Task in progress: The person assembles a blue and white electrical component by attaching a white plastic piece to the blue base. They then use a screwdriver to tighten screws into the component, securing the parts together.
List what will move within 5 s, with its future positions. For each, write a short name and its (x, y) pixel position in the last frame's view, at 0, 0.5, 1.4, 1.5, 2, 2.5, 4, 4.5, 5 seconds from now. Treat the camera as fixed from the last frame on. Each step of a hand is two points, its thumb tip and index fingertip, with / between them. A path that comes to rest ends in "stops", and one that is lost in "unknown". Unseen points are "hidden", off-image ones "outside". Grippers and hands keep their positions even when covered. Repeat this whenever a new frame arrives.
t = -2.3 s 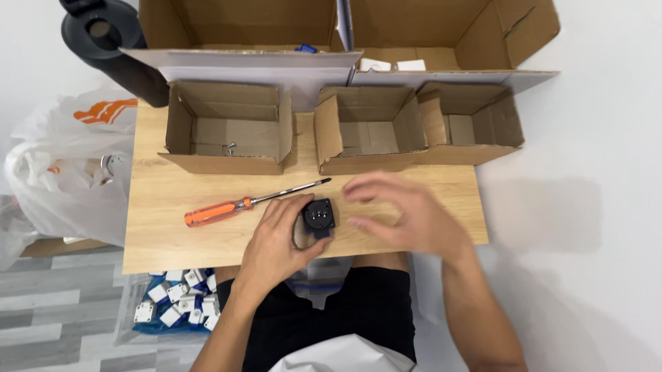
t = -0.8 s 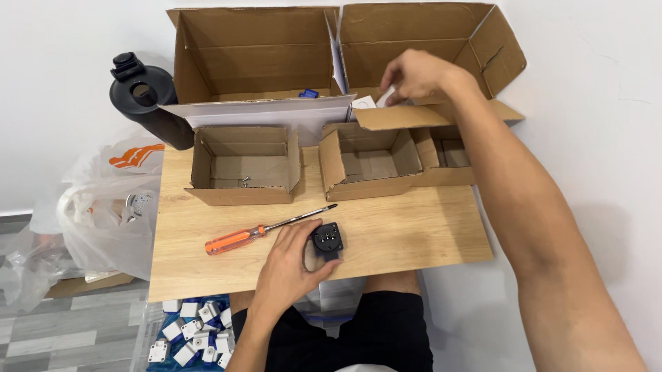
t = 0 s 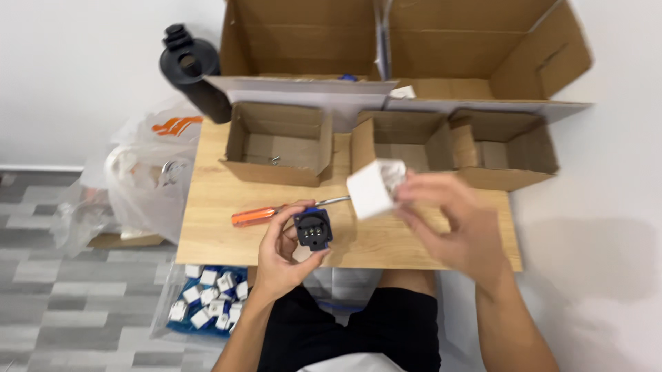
blue and black socket with flip lid: (313, 228) (272, 232) (269, 231) (270, 235) (312, 226) (328, 231) (330, 233) (328, 237) (326, 239)
white plastic housing: (375, 188) (330, 245) (330, 237) (330, 237) (330, 237) (330, 237) (328, 242) (328, 250) (328, 250)
left hand: (328, 252)/(304, 210) (272, 260)/(260, 214) (275, 257)/(257, 210) (281, 253)/(257, 215) (322, 245)/(303, 206) (336, 246)/(329, 218) (337, 247)/(335, 224) (340, 252)/(335, 227) (338, 257)/(337, 227)
right hand: (397, 216)/(399, 195) (349, 262)/(334, 265) (352, 249)/(352, 238) (359, 244)/(360, 231) (357, 243)/(359, 215) (357, 241)/(357, 214) (355, 242)/(356, 217) (365, 233)/(359, 214) (385, 156)/(379, 142)

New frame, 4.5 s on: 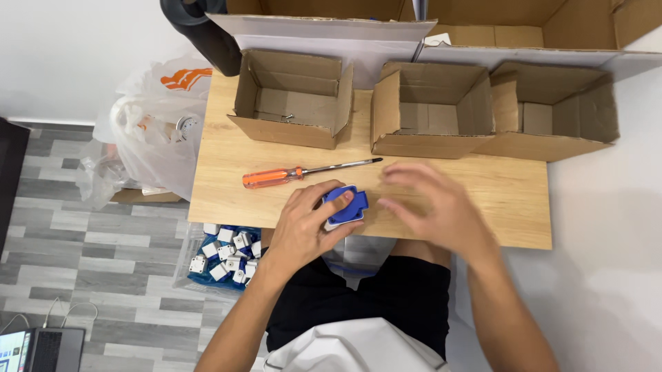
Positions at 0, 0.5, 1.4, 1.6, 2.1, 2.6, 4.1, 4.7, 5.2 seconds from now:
blue and black socket with flip lid: (345, 205) (343, 207) (345, 208) (345, 208) (343, 208) (345, 209) (341, 213) (336, 220) (334, 219)
small grey threaded plastic cap: hidden hidden hidden hidden (415, 115) (416, 115) (370, 209) stops
left hand: (357, 220)/(353, 195) (355, 226)/(356, 194) (357, 227)/(355, 194) (357, 226)/(355, 194) (356, 228)/(354, 194) (359, 229)/(356, 194) (356, 231)/(351, 199) stops
right hand: (386, 202)/(381, 182) (413, 118)/(407, 102) (397, 131)/(399, 122) (407, 136)/(412, 123) (428, 139)/(438, 123) (420, 122)/(418, 110) (371, 216)/(366, 201) (365, 208)/(367, 215) (368, 221)/(361, 207)

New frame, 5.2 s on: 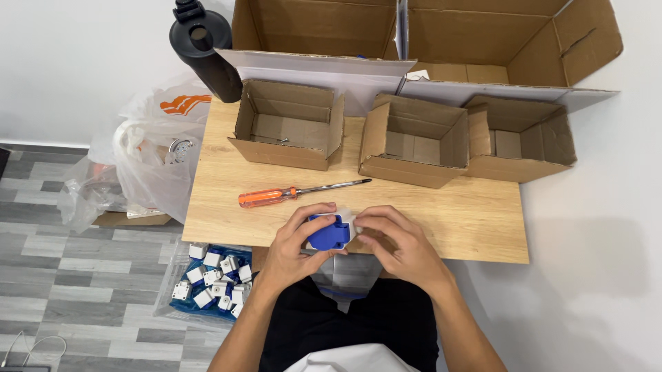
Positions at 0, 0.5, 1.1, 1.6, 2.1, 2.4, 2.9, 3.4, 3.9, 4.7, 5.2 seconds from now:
blue and black socket with flip lid: (328, 234) (328, 233) (327, 231) (325, 233) (326, 231) (322, 230) (331, 251) (337, 256) (339, 260) (346, 261) (316, 233)
white plastic housing: (334, 228) (334, 228) (335, 227) (336, 229) (334, 242) (331, 245) (338, 267) (342, 275) (344, 277) (344, 260) (316, 238)
small grey threaded plastic cap: (358, 226) (357, 226) (356, 224) (355, 225) (355, 233) (352, 237) hidden hidden hidden hidden (341, 222)
left hand: (344, 248)/(337, 217) (345, 250)/(337, 217) (345, 247)/(335, 214) (345, 249)/(334, 215) (344, 254)/(330, 211) (343, 257)/(325, 210) (351, 278)/(331, 230) (355, 290)/(339, 239) (359, 294)/(342, 242) (355, 275)/(354, 256) (333, 247)/(322, 218)
right hand: (360, 236)/(353, 222) (360, 223)/(358, 231) (359, 231)/(357, 228) (359, 234)/(354, 220) (355, 235)/(352, 224) (349, 237)/(358, 241) (362, 237)/(370, 265) (370, 254)/(372, 265) (375, 260)/(372, 246) (366, 229)/(362, 259) (356, 215)/(348, 221)

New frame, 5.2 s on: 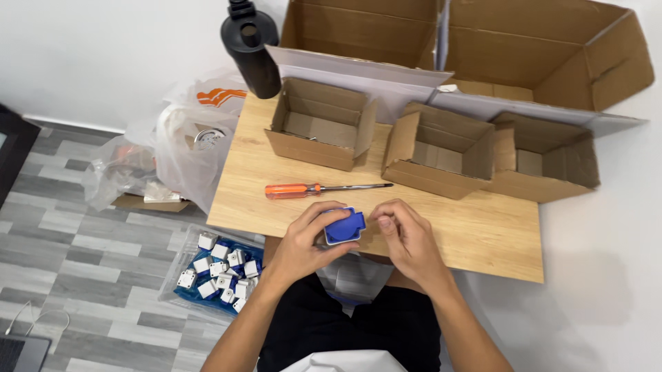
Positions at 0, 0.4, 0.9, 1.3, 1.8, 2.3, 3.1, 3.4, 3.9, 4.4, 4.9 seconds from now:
blue and black socket with flip lid: (343, 226) (336, 235) (342, 231) (346, 237) (347, 213) (348, 213) (347, 212) (347, 217) stops
white plastic housing: (342, 231) (333, 242) (341, 239) (341, 243) (347, 210) (348, 210) (346, 209) (345, 216) (339, 225) stops
orange-handled screwdriver: (317, 189) (317, 189) (325, 198) (308, 201) (379, 138) (379, 99) (351, 103) (400, 98) (510, 221) (453, 277) (444, 277)
small metal screw: hidden hidden hidden hidden hidden hidden (314, 93) (326, 97) (381, 185) (342, 264) (327, 271)
left hand: (356, 242)/(350, 213) (354, 241)/(343, 214) (353, 241)/(341, 218) (353, 235)/(345, 223) (349, 223)/(351, 205) (359, 225)/(352, 200) (361, 227)/(350, 196) (361, 234)/(350, 204) (336, 259)/(317, 225) (344, 286)/(331, 254) (332, 275)/(329, 262)
right hand: (383, 214)/(373, 219) (305, 204)/(299, 189) (282, 203)/(273, 186) (289, 178)/(270, 171) (395, 81)/(383, 67) (414, 49)/(425, 19) (350, 64)/(366, 44) (436, 55)/(461, 36) (583, 240)/(583, 222) (507, 286)/(503, 274) (493, 282)/(490, 273)

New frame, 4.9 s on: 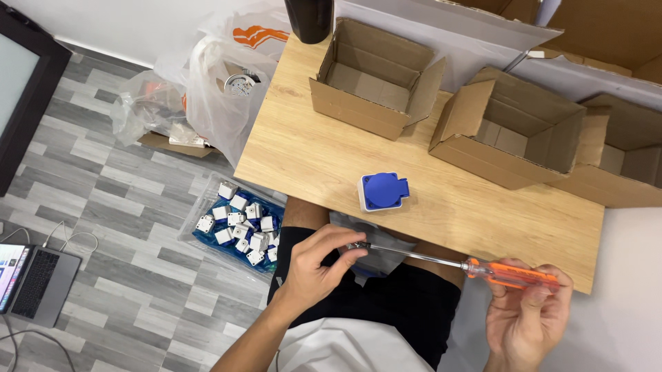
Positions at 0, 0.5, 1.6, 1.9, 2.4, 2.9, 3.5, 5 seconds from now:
white plastic housing: (378, 197) (378, 197) (378, 197) (378, 197) (392, 201) stops
orange-handled screwdriver: (475, 268) (476, 270) (511, 279) (557, 245) (501, 186) (481, 181) (461, 174) (457, 174)
small metal screw: (357, 245) (359, 243) (383, 264) (428, 231) (399, 195) (392, 193) (392, 194) (403, 192)
left hand: (365, 252)/(363, 238) (359, 247)/(359, 238) (386, 285)/(385, 258) (399, 229)/(384, 199) (411, 208)/(401, 191) stops
right hand: (542, 286)/(538, 275) (544, 291)/(551, 278) (575, 305)/outside (650, 262)/(653, 219) (562, 193)/(575, 152) (520, 178)/(557, 155) (479, 170)/(594, 113) (510, 175)/(524, 99)

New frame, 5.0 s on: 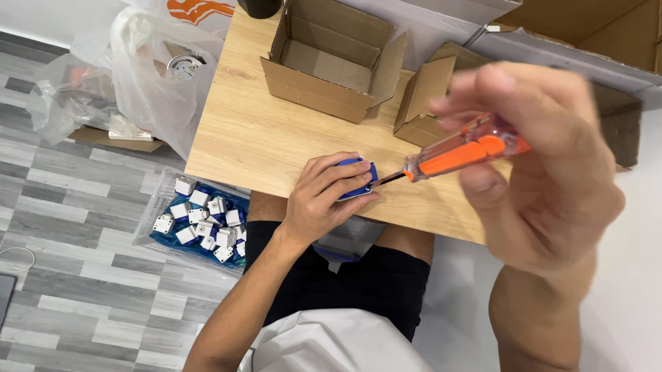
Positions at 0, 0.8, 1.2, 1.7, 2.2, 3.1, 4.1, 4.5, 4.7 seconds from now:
right hand: (481, 164)/(493, 80) (464, 175)/(501, 108) (414, 179)/(481, 102) (416, 180)/(491, 105) (437, 176)/(508, 101) (477, 156)/(489, 96) (426, 176)/(468, 120) (455, 159)/(501, 95) (480, 155)/(478, 100)

